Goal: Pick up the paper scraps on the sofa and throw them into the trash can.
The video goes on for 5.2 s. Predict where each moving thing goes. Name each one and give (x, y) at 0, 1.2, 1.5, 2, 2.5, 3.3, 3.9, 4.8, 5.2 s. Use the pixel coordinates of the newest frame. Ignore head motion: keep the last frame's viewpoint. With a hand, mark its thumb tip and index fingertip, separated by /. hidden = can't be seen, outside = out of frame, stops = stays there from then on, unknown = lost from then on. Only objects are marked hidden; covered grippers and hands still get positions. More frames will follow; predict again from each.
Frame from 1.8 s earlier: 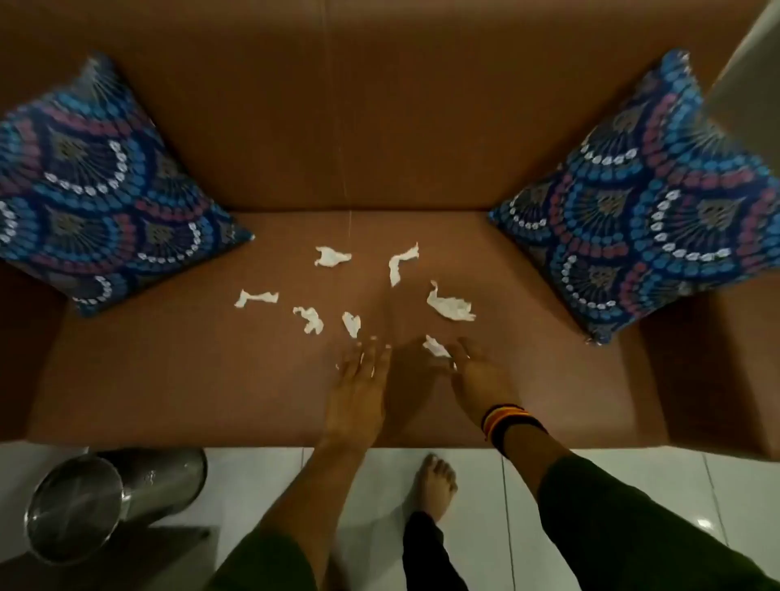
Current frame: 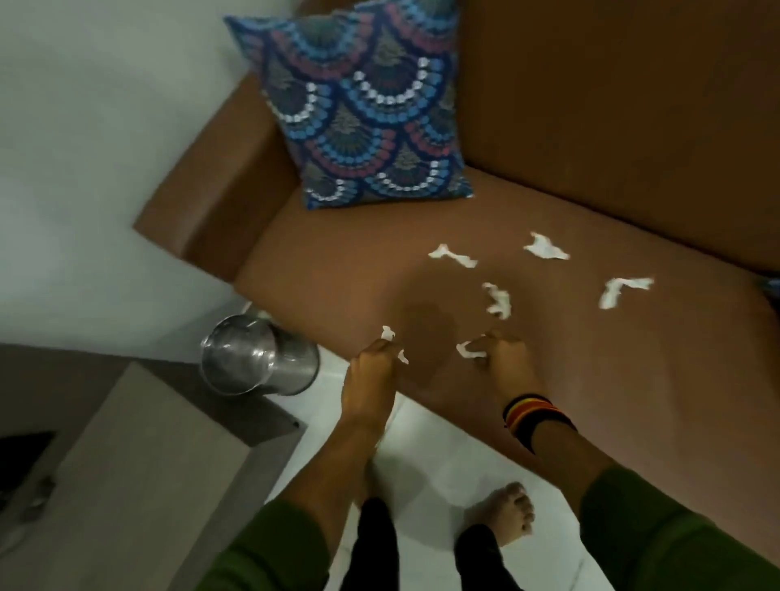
white paper scrap: (452, 256) (452, 256) (452, 256) (452, 256) (452, 256) (453, 271) (245, 334) hidden hidden
white paper scrap: (622, 288) (622, 288) (622, 288) (622, 288) (628, 288) (484, 321) (274, 324) hidden hidden
blue patterned cushion: (363, 104) (363, 104) (363, 104) (363, 104) (363, 104) (363, 104) (363, 104) (363, 104) (375, 114)
left hand: (385, 364)/(391, 356) (225, 365)/(204, 331) (288, 322)/(280, 286) (526, 310)/(531, 274) (544, 260)/(556, 248) (436, 273)/(437, 276) (221, 340)/(229, 339) (222, 316)/(210, 295) (292, 148)/(270, 142)
right hand: (477, 360)/(469, 351) (255, 354)/(229, 325) (332, 323)/(314, 272) (599, 318)/(607, 279) (606, 307)/(599, 292) (493, 320)/(486, 315) (278, 325)/(270, 326) (251, 308)/(244, 270) (369, 126)/(426, 119)

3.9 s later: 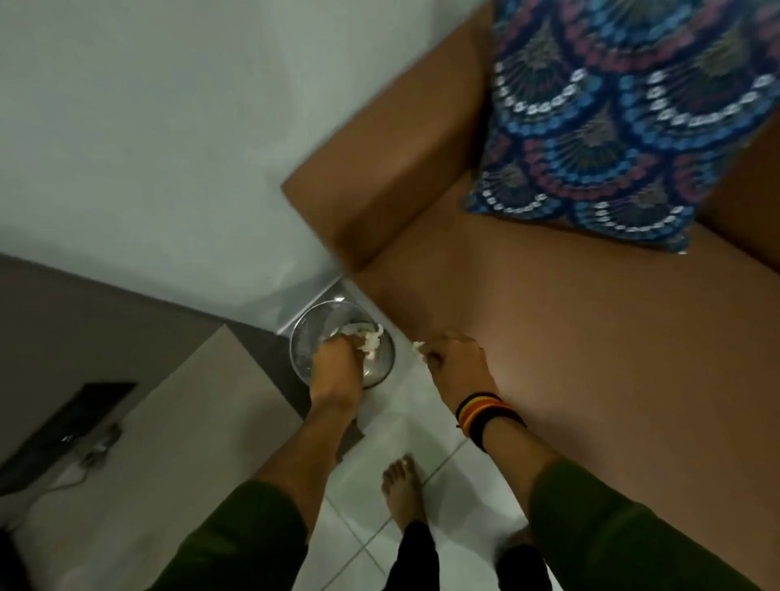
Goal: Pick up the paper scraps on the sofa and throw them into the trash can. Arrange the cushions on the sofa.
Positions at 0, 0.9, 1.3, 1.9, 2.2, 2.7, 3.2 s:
blue patterned cushion: (615, 122) (615, 122) (600, 112) (700, 201) (736, 234) (677, 218) (677, 218)
left hand: (353, 348)/(357, 345) (363, 322)/(350, 290) (529, 152)/(486, 132) (768, 135)/(703, 99) outside/(709, 156) outside outside
right hand: (433, 356)/(419, 353) (401, 325)/(407, 279) (653, 152)/(720, 159) outside outside outside outside

